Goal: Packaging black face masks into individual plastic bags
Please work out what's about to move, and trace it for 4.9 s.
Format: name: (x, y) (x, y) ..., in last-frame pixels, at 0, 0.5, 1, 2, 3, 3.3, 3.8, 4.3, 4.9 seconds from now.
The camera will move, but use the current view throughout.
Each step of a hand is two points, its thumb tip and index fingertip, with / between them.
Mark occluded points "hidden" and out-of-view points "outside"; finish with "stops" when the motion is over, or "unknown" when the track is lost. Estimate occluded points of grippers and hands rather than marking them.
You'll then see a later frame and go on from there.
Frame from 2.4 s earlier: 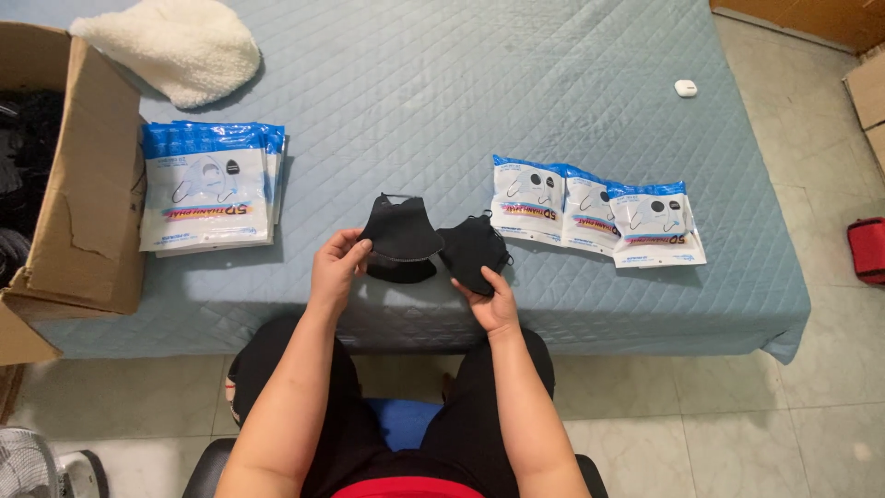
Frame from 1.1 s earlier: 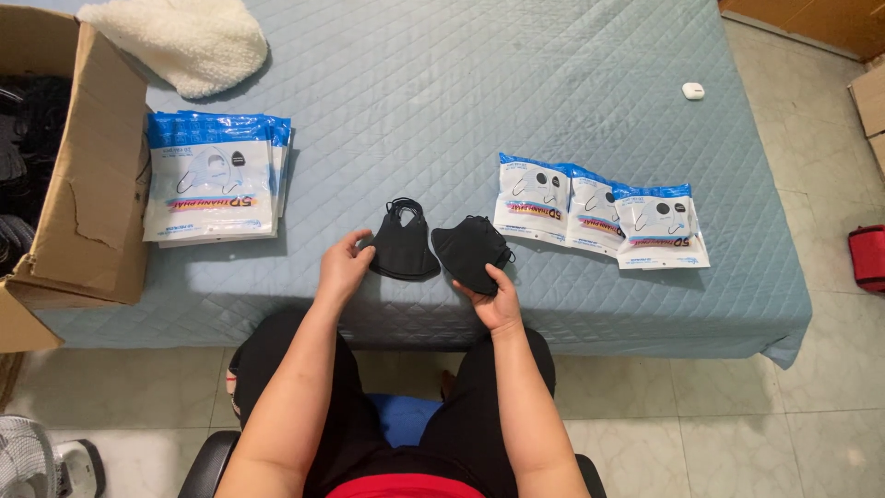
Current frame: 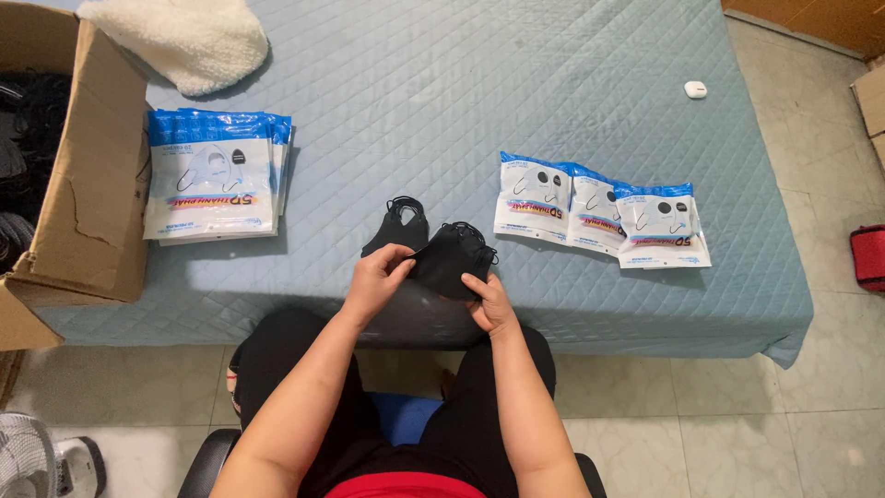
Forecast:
stack of black face masks: (458, 257) (474, 255) (481, 249) (462, 257) (455, 261) (466, 255) (481, 246) (475, 248) (470, 250)
black face mask: (448, 261) (433, 255) (402, 242) (398, 234) (398, 234) (398, 234) hidden hidden hidden
black face mask: hidden hidden hidden hidden (444, 264) (438, 268) (396, 232) (397, 240) (393, 231)
left hand: (413, 263)/(415, 253) (393, 254)/(396, 241) (373, 249)/(373, 236) (393, 249)/(394, 233) (412, 262)/(410, 254) (406, 268)/(408, 254) (368, 242)/(367, 228) (371, 247)/(372, 235) (365, 246)/(365, 231)
right hand: (460, 276)/(461, 255) (472, 267)/(469, 254) (492, 260)/(492, 249) (472, 271)/(472, 256) (454, 279)/(456, 261) (459, 273)/(462, 257) (491, 259)/(493, 250) (488, 261)/(489, 250) (486, 264)/(484, 253)

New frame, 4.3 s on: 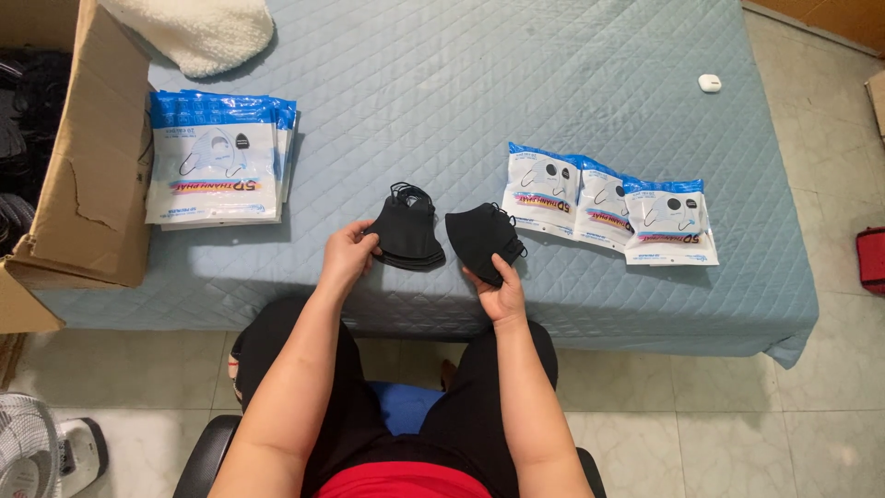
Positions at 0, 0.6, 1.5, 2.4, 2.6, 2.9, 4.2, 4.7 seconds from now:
stack of black face masks: (481, 241) (476, 242) (462, 249) (480, 248) (484, 245) (486, 245) (461, 252) (459, 255)
black face mask: hidden hidden (452, 252) (433, 245) (409, 217) (405, 230) (400, 218) (400, 218)
left hand: (376, 237)/(377, 224) (370, 235)/(370, 220) (417, 255)/(416, 233) (397, 246)/(400, 232) (377, 227)/(376, 211) (377, 238)/(379, 223) (422, 262)/(418, 234) (417, 258)/(417, 238)
right hand: (494, 254)/(496, 243) (492, 257)/(490, 245) (466, 267)/(468, 248) (480, 261)/(481, 250) (492, 256)/(493, 247) (494, 257)/(493, 248) (465, 265)/(467, 247) (461, 269)/(465, 249)

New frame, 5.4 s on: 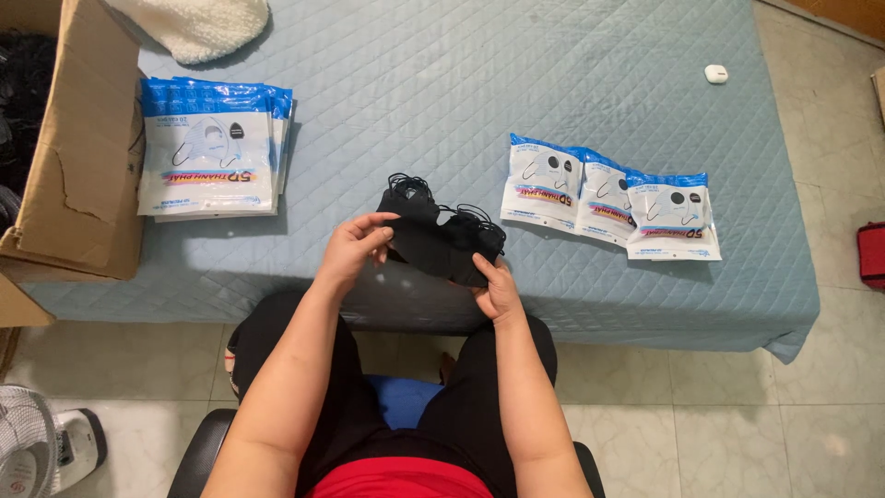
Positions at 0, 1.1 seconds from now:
black face mask: (426, 246) (401, 223)
left hand: (390, 232)/(394, 214) (367, 229)/(369, 212)
right hand: (471, 255)/(469, 243) (495, 248)/(484, 237)

